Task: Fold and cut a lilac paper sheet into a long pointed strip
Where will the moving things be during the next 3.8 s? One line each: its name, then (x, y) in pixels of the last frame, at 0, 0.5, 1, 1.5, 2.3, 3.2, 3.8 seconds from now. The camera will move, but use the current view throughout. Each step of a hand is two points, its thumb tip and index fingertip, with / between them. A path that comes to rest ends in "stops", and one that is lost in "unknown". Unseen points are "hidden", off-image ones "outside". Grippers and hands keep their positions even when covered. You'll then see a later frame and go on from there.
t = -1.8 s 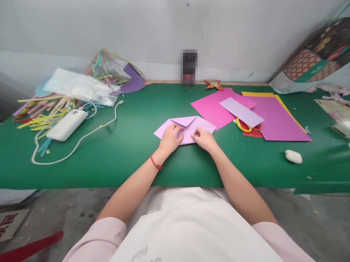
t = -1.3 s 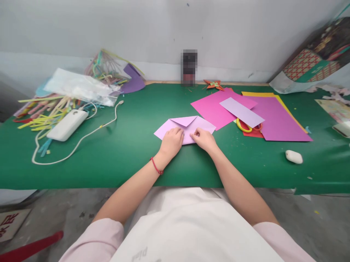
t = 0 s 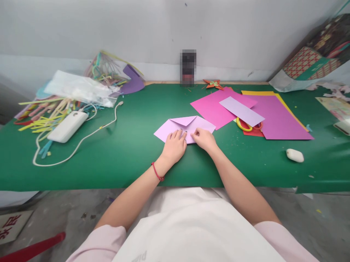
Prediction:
right hand: (192, 134)/(193, 137) (192, 135)/(193, 137) (189, 134)/(188, 125) (186, 136)/(187, 124) (188, 138)/(185, 127) (188, 140)/(186, 130) (188, 140)/(186, 130)

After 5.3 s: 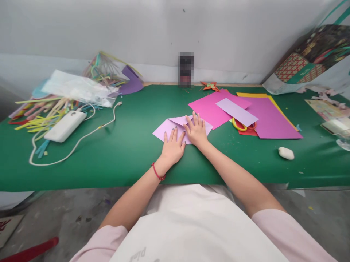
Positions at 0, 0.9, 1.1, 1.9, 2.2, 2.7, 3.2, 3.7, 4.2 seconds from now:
left hand: (184, 142)/(183, 132) (185, 142)/(184, 132) (185, 142)/(184, 132) (184, 143)/(183, 132) (184, 142)/(184, 132) (184, 142)/(183, 132) (185, 143)/(183, 132) (187, 145)/(183, 133) (186, 144)/(187, 142)
right hand: (184, 125)/(185, 116) (193, 123)/(189, 115) (191, 123)/(188, 116) (184, 127)/(181, 120) (191, 120)/(188, 116) (184, 128)/(179, 120) (186, 126)/(182, 121) (192, 132)/(188, 131) (190, 143)/(186, 139)

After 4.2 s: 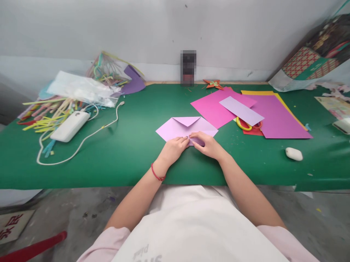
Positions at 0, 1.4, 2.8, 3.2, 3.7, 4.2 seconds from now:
left hand: (189, 144)/(189, 142) (182, 143)/(185, 142) (187, 144)/(188, 141) (183, 145)/(183, 142) (182, 145)/(183, 146) (181, 141)/(181, 141)
right hand: (193, 143)/(188, 139) (199, 142)/(195, 142) (196, 138)/(199, 138) (196, 138)/(199, 139) (198, 140)/(200, 142) (198, 138)/(201, 138)

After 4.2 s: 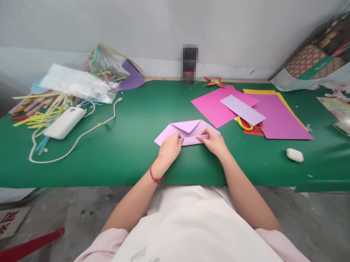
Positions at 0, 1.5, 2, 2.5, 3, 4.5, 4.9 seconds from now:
left hand: (180, 140)/(180, 140) (186, 142)/(184, 140) (186, 142)/(184, 143) (183, 147)/(186, 141) (183, 145)/(186, 146) stops
right hand: (198, 137)/(201, 138) (196, 137)/(200, 137) (196, 137)/(200, 137) (198, 140)/(201, 140) (199, 142)/(199, 144) (198, 145)/(197, 146) (197, 141)/(197, 146)

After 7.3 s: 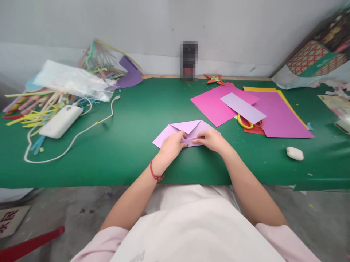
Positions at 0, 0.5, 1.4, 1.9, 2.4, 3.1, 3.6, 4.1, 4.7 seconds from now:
left hand: (184, 145)/(186, 140) (183, 140)/(182, 141) (184, 146)/(185, 145) (184, 145)/(186, 148) (184, 144)/(185, 141) (182, 140)/(182, 139) (181, 141)/(182, 141) (182, 140)/(182, 141) (184, 146)/(185, 143)
right hand: (193, 141)/(199, 145) (193, 141)/(199, 139) (194, 143)/(194, 144) (193, 146)/(191, 147) (193, 142)/(200, 145) (192, 144)/(197, 142) (192, 144)/(196, 141) (192, 143)/(195, 141) (192, 142)/(195, 144)

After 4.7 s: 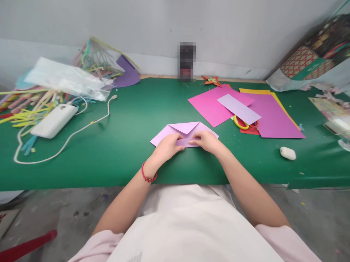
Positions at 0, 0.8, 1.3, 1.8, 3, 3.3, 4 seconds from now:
left hand: (182, 146)/(182, 143) (180, 142)/(182, 143) (180, 141)/(181, 141) (181, 137)/(181, 140) (185, 145)/(187, 141) (190, 154)/(184, 139) (180, 148)/(182, 140)

